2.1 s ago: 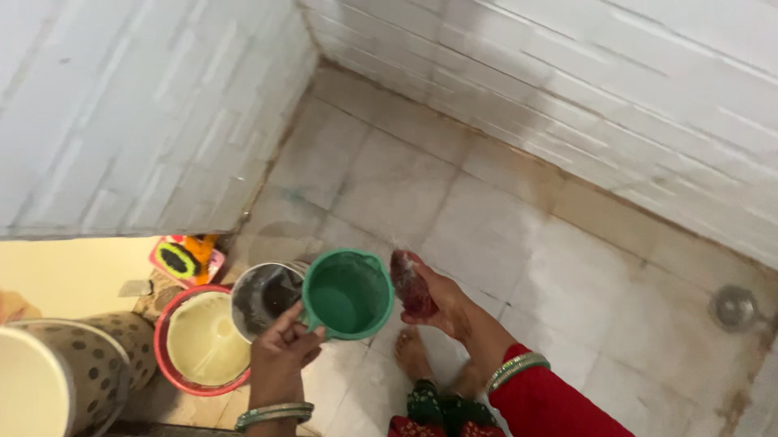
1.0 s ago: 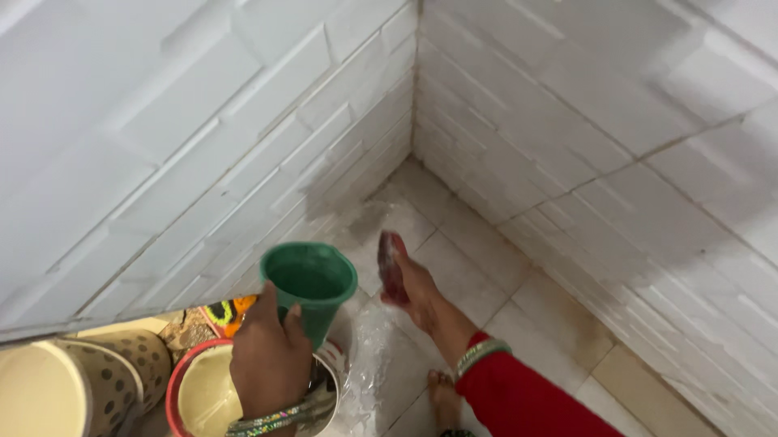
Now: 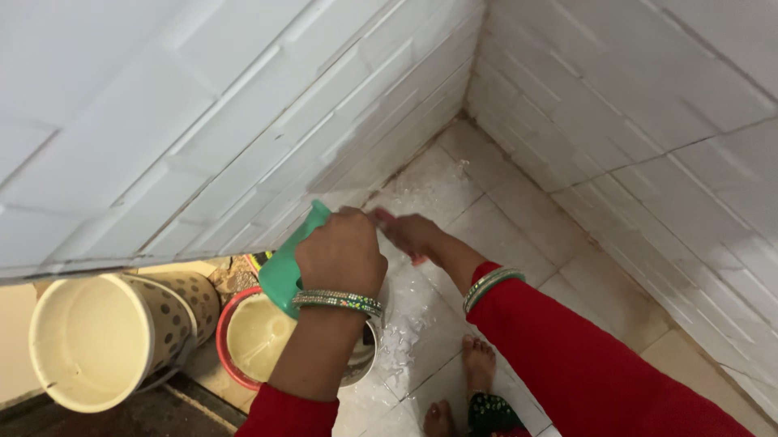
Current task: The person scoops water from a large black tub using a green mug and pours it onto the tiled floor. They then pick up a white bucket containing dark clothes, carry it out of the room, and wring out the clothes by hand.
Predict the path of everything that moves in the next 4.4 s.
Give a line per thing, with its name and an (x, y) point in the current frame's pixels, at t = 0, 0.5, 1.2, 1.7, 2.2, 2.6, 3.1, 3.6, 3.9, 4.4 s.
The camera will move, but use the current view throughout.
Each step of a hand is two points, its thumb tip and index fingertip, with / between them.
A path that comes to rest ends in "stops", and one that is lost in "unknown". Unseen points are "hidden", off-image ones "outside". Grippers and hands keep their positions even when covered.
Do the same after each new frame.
green plastic mug: (292, 262) (317, 351) (365, 302) (311, 280) (300, 288) (295, 283) (301, 258) (356, 239) (390, 219) (448, 217)
red oval scrub brush: (391, 228) (441, 282) (464, 287) (430, 229) (410, 203) (410, 203) (410, 203) (410, 203) (410, 203) hidden
white bucket with dark clothes: (362, 350) (362, 350) (362, 350) (362, 350) (362, 350) (331, 325) (412, 286) (475, 190) (465, 195) (494, 193)
left hand: (364, 247)/(354, 232) (396, 316)/(388, 299) (363, 323)/(348, 293) (314, 311)/(288, 288) (304, 319)/(279, 302) (297, 313)/(273, 295) (301, 289)/(277, 265) (352, 268)/(332, 242) (383, 250)/(365, 220) (432, 249)/(419, 209)
right hand: (376, 221)/(394, 238) (444, 295)/(437, 285) (459, 272)/(463, 281) (422, 230)/(433, 234) (376, 336)/(388, 309) (383, 331)/(384, 320) (477, 316)/(478, 314) (500, 225)/(492, 222) (468, 241)/(465, 236) (470, 338)/(477, 316)

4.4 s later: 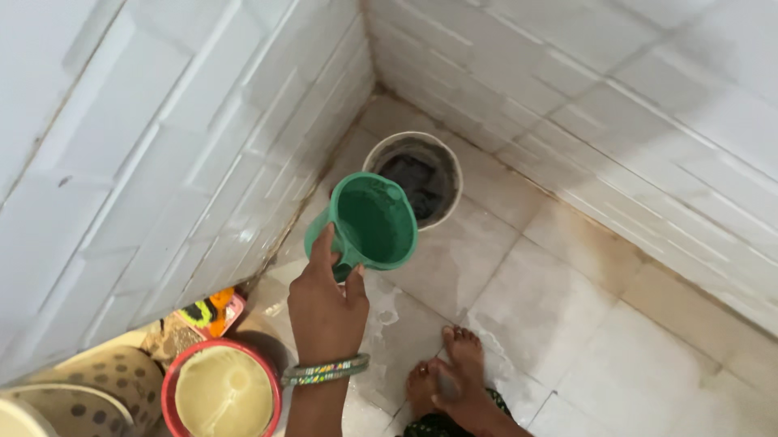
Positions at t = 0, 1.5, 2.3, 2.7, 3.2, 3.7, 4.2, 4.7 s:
green plastic mug: (367, 223) outside outside outside outside outside outside outside
left hand: (358, 269)/(327, 224) outside outside outside outside outside outside outside
right hand: (443, 345)/(446, 316) outside outside outside outside outside outside outside

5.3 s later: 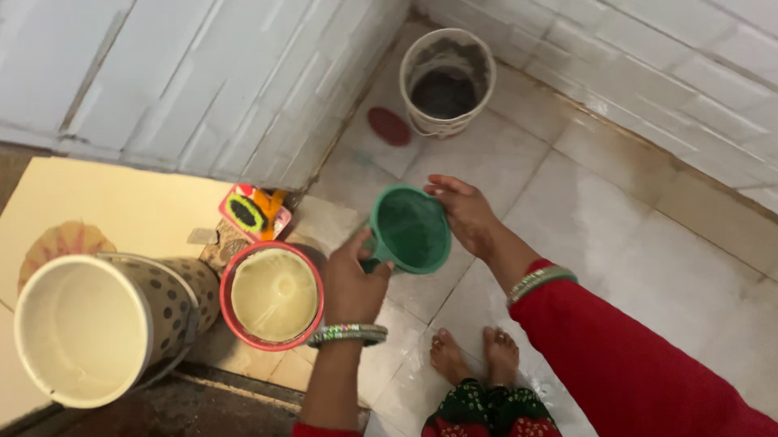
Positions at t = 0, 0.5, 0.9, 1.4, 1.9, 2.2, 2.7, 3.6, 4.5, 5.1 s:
green plastic mug: (408, 231) (300, 240) (341, 305) (424, 315) (432, 331) (528, 299) (661, 366) outside outside outside
left hand: (387, 265)/(366, 232) (294, 263)/(289, 251) (374, 323)/(357, 310) (475, 328)/(451, 329) (481, 334)/(470, 321) (618, 289)/(609, 285) (759, 402)/(740, 324) outside outside outside
right hand: (437, 189)/(427, 179) (353, 226)/(347, 210) (394, 280)/(389, 274) (478, 290)/(476, 274) (493, 304)/(484, 300) (568, 279)/(559, 265) (699, 323)/(700, 311) (742, 389)/(746, 372) outside outside

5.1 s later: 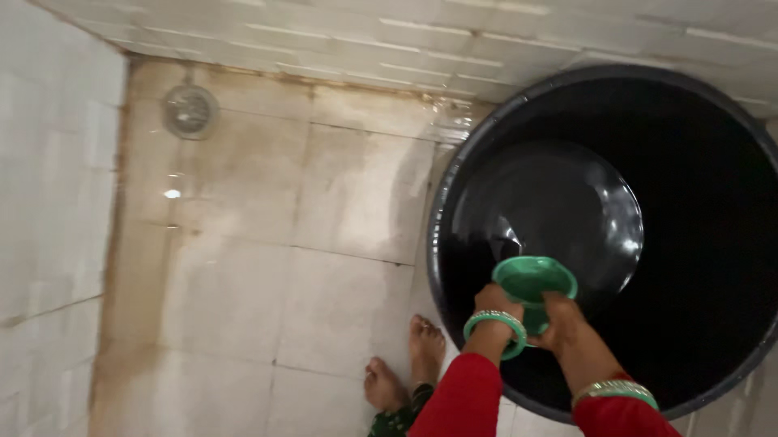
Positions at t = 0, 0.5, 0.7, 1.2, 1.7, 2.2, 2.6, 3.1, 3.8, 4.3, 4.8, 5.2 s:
green plastic mug: (532, 289) (494, 257) (497, 200) (473, 181) (215, 352) (148, 420) (122, 378) (213, 378) (112, 321) (152, 373) outside outside
left hand: (517, 299)/(508, 290) (480, 244)/(470, 235) (488, 215)/(476, 200) (449, 220)/(417, 185) (217, 386)/(190, 384) (139, 423)/(133, 419) (117, 415)/(94, 390) (238, 375)/(216, 343) (126, 357)/(88, 304) (168, 367)/(162, 346) outside outside
right hand: (539, 281)/(526, 285) (493, 232)/(487, 235) (501, 202)/(501, 193) (461, 220)/(490, 178) (250, 351)/(254, 343) (187, 382)/(195, 368) (164, 325)/(171, 310) (297, 284)/(301, 283) (280, 184)/(286, 168) (257, 280)/(254, 287) (32, 396)/(38, 404) outside

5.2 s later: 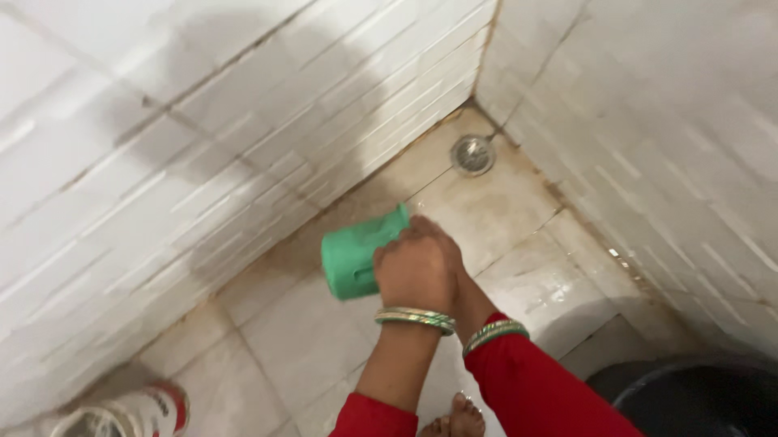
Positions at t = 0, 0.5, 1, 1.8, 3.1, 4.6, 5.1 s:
green plastic mug: (362, 252) (445, 292) (534, 343) outside outside hidden hidden
left hand: (435, 259)/(415, 229) (517, 300)/(499, 268) (610, 398)/(589, 343) outside/(646, 421) outside/(573, 433) (330, 383)/(310, 365) outside/(210, 427)
right hand: (417, 226)/(402, 226) (511, 290)/(493, 278) (587, 367)/(564, 345) outside outside (337, 388)/(330, 371) (240, 418)/(234, 416)

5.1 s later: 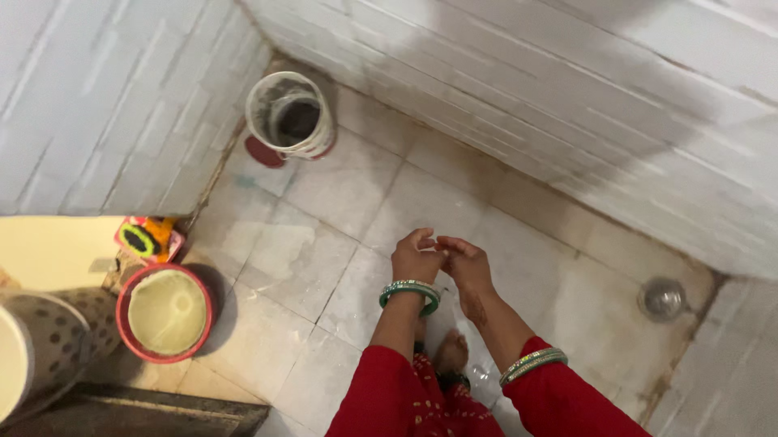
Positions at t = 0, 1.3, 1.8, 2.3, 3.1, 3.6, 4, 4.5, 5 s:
white bucket with dark clothes: (291, 115) (291, 115) (291, 115) (291, 115) (294, 112) (267, 115) (207, 146) outside outside
left hand: (444, 257)/(429, 233) (281, 148)/(279, 159) (285, 145)/(282, 155) (297, 152)/(298, 167) (266, 120)/(256, 128) (267, 106)/(275, 114) (192, 134)/(202, 146) outside outside
right hand: (448, 254)/(439, 243) (286, 137)/(289, 139) (283, 133)/(288, 130) (293, 136)/(292, 133) (281, 112)/(282, 115) (273, 104)/(278, 110) (191, 131)/(199, 143) outside outside

